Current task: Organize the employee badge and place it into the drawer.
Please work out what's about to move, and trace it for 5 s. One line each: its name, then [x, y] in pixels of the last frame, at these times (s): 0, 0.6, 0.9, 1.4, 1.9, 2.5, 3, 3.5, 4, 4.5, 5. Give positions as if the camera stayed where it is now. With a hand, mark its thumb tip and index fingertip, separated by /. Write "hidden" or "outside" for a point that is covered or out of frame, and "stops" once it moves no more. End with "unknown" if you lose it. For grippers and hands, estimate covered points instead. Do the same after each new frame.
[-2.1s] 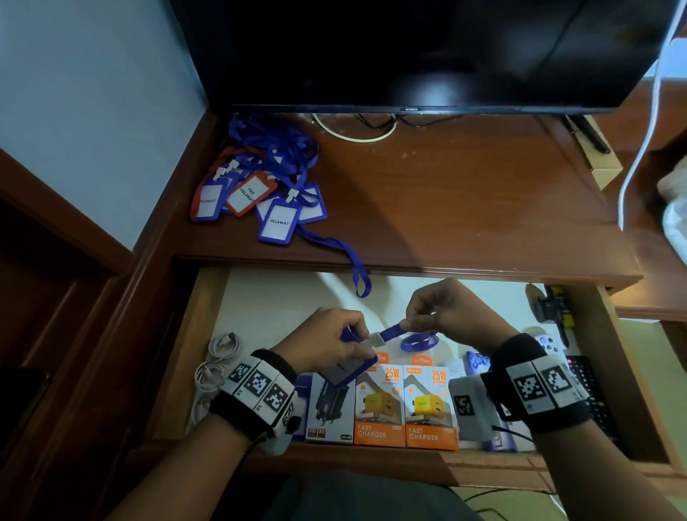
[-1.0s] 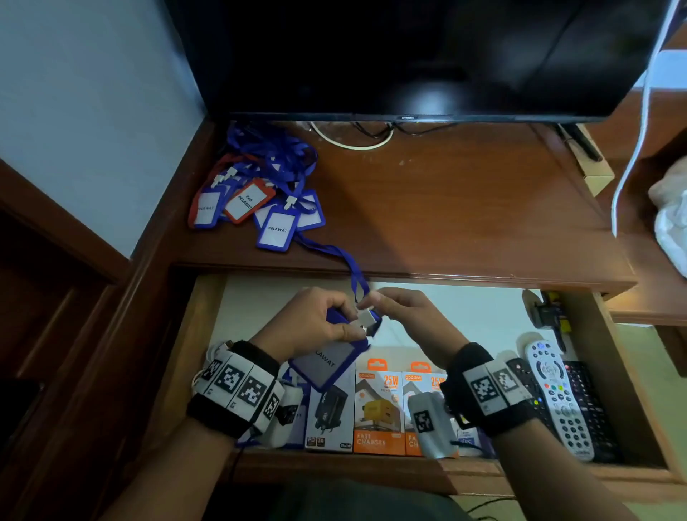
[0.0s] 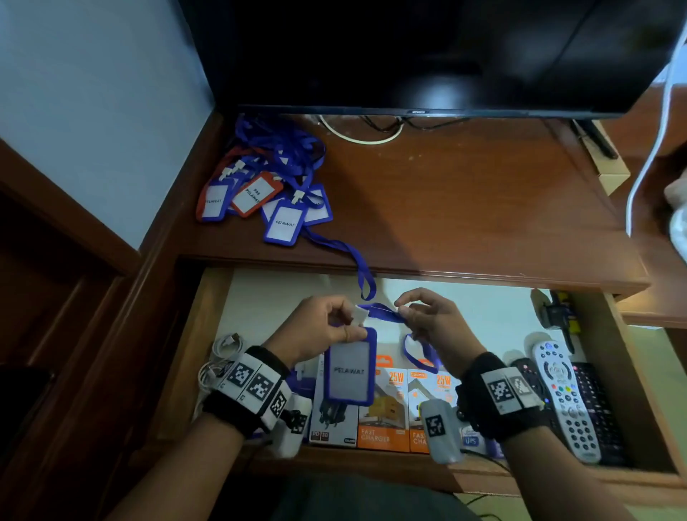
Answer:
blue badge holder with lanyard: [350, 366] [361, 299] [360, 299] [376, 324] [371, 332] [370, 322] [370, 297] [370, 340] [366, 378] [369, 360] [360, 302]
left hand: [366, 333]/[350, 325] [329, 269]/[329, 278] [330, 275]/[329, 282] [359, 332]/[363, 330] [353, 332]/[353, 341] [348, 326]/[352, 323] [350, 307]/[351, 302] [352, 341]/[358, 334] [345, 361]/[344, 360] [347, 342]/[357, 335] [335, 300]/[346, 284]
right hand: [401, 310]/[400, 311] [403, 285]/[365, 317] [380, 308]/[382, 323] [398, 313]/[396, 330] [394, 316]/[405, 340] [391, 309]/[396, 343] [362, 321]/[358, 347] [384, 306]/[367, 317] [395, 307]/[380, 310] [370, 297]/[363, 309] [371, 326]/[358, 332]

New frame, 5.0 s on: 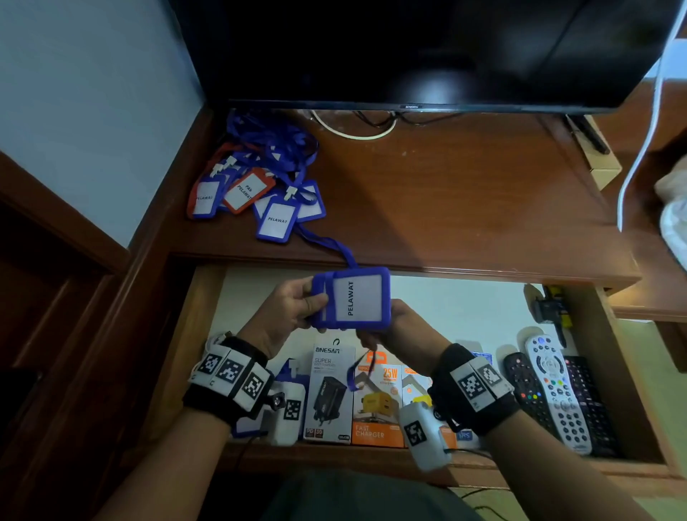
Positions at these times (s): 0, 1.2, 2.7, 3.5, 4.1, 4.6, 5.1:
blue badge holder with lanyard: [353, 299] [336, 269] [346, 286] [267, 405] [278, 406] [283, 411] [283, 411]
blue badge holder with lanyard: [277, 219] [277, 219] [277, 219] [277, 219] [289, 232] [311, 255] [401, 239]
left hand: [327, 296]/[339, 281] [319, 273]/[321, 275] [327, 289]/[333, 276] [270, 375]/[263, 380] [303, 358]/[307, 350] [280, 277]/[276, 252] [328, 278]/[326, 276]
right hand: [364, 323]/[351, 329] [346, 329]/[350, 355] [345, 310]/[340, 323] [288, 268]/[290, 275] [296, 279]/[288, 244] [310, 254]/[312, 257] [412, 233]/[406, 230]

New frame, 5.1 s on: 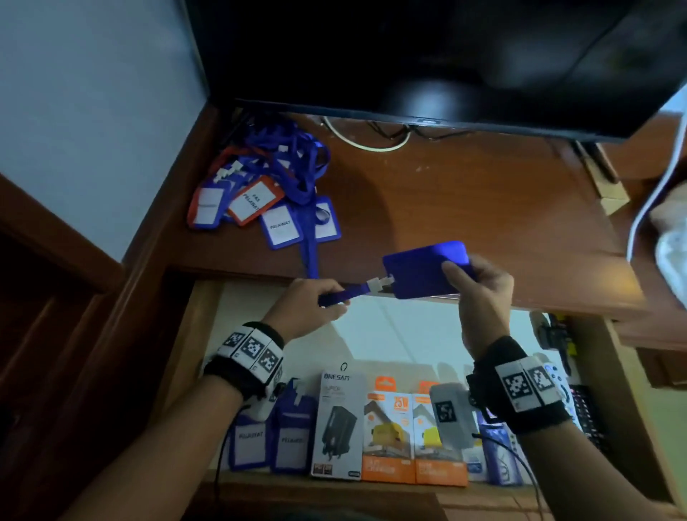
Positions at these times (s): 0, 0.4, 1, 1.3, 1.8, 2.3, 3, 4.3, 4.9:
blue badge holder with lanyard: [427, 270] [500, 307] [370, 328] [365, 330] [387, 348] [370, 307] [382, 332] [342, 292] [371, 283]
left hand: [346, 305]/[345, 304] [288, 281]/[290, 275] [355, 296]/[365, 322] [358, 308]/[360, 305] [387, 318]/[393, 300] [356, 288]/[348, 275] [353, 338]/[356, 314] [322, 306]/[323, 299] [353, 297]/[354, 294]
right hand: [444, 267]/[440, 265] [511, 312]/[508, 302] [385, 342]/[379, 325] [404, 356]/[380, 313] [406, 301]/[381, 304] [383, 331]/[383, 346] [406, 333]/[401, 341] [367, 350]/[365, 375] [367, 324]/[359, 328]

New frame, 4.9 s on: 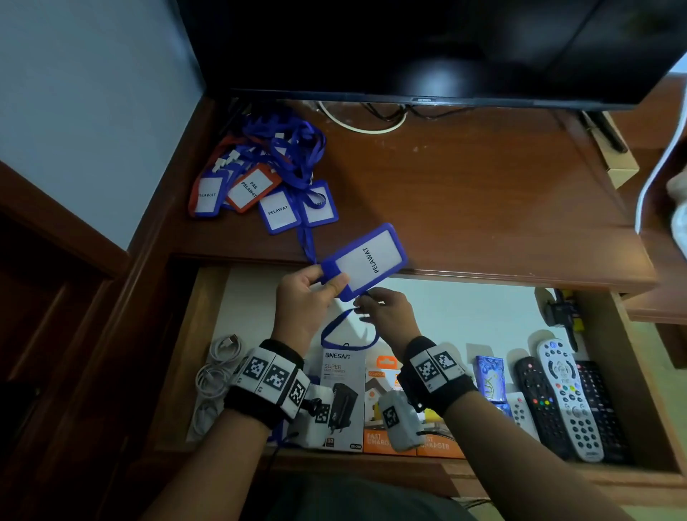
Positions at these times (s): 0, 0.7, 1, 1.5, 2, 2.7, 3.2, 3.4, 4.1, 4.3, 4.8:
blue badge holder with lanyard: [365, 261] [362, 290] [390, 339] [387, 361] [386, 349] [392, 330] [399, 325] [386, 282] [364, 305] [384, 329] [375, 362]
left hand: [345, 274]/[345, 271] [343, 297]/[341, 300] [369, 333]/[371, 336] [362, 346]/[366, 345] [363, 330]/[363, 328] [361, 315]/[372, 308] [370, 310]/[380, 302] [356, 287]/[361, 283] [352, 304]/[345, 309] [357, 318]/[356, 323] [352, 343]/[335, 345]
right hand: [363, 302]/[355, 306] [365, 298]/[358, 320] [397, 280]/[389, 301] [433, 270]/[414, 274] [387, 286]/[380, 287] [380, 303]/[382, 309] [395, 317]/[392, 316] [375, 321]/[374, 333] [374, 285]/[370, 313] [390, 279]/[376, 293] [390, 295]/[391, 310]

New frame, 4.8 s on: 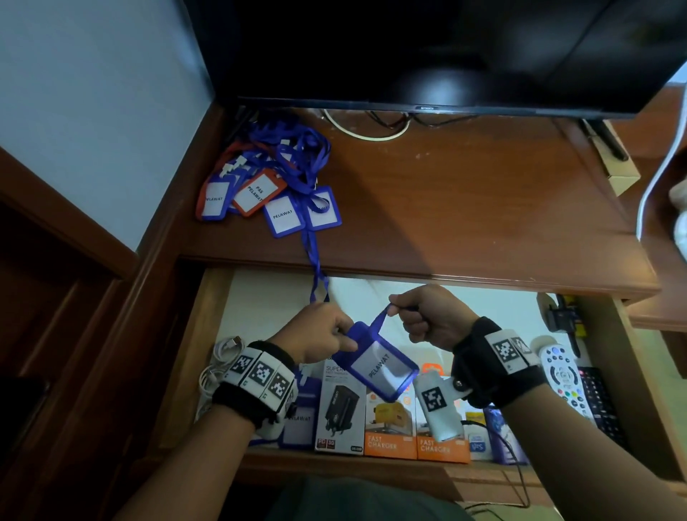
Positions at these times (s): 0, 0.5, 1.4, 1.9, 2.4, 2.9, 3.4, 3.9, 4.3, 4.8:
blue badge holder with lanyard: [377, 363] [371, 280] [269, 394] [249, 406] [251, 402] [257, 400] stops
blue badge holder with lanyard: [283, 215] [283, 215] [283, 215] [278, 214] [283, 223] [283, 238] [346, 245] [505, 261] [555, 237] [507, 232]
left hand: [353, 345]/[338, 346] [343, 290]/[354, 274] [263, 374]/[265, 376] [263, 373]/[259, 372] [259, 370]/[267, 356] [278, 327]/[280, 308] [292, 248]/[298, 243] [291, 214]/[294, 212] [310, 161]/[311, 165] [457, 196]/[453, 208]
right hand: [392, 298]/[392, 312] [374, 306]/[370, 308] [326, 294]/[318, 296] [268, 247]/[275, 214] [270, 274]/[280, 236] [289, 258]/[291, 255] [358, 234]/[355, 236] [528, 268]/[519, 264] [564, 258]/[554, 252] [523, 240]/[524, 223]

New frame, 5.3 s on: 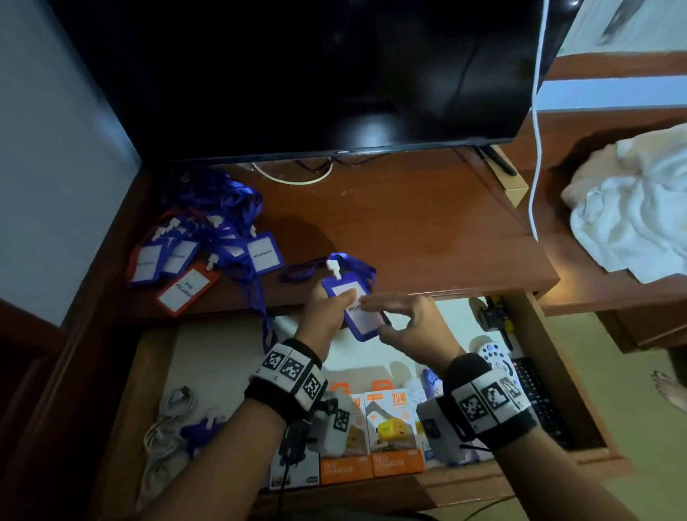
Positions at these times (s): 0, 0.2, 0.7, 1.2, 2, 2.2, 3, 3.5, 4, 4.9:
blue badge holder with lanyard: [355, 306] [367, 332] [388, 369] [375, 384] [310, 348] [325, 358] [306, 368] [305, 322] [298, 309] [329, 345]
left hand: [353, 293]/[357, 284] [362, 314]/[358, 301] [391, 344]/[391, 324] [380, 365]/[385, 341] [311, 327]/[312, 308] [329, 335]/[331, 313] [310, 346]/[312, 323] [300, 305]/[295, 282] [287, 294]/[277, 272] [303, 323]/[306, 316]
right hand: [381, 326]/[359, 306] [388, 312]/[376, 301] [396, 327]/[383, 294] [415, 324]/[412, 339] [415, 312]/[405, 288] [359, 322]/[344, 291] [355, 316]/[344, 328] [335, 320]/[320, 322] [326, 359]/[307, 333] [348, 340]/[350, 355]

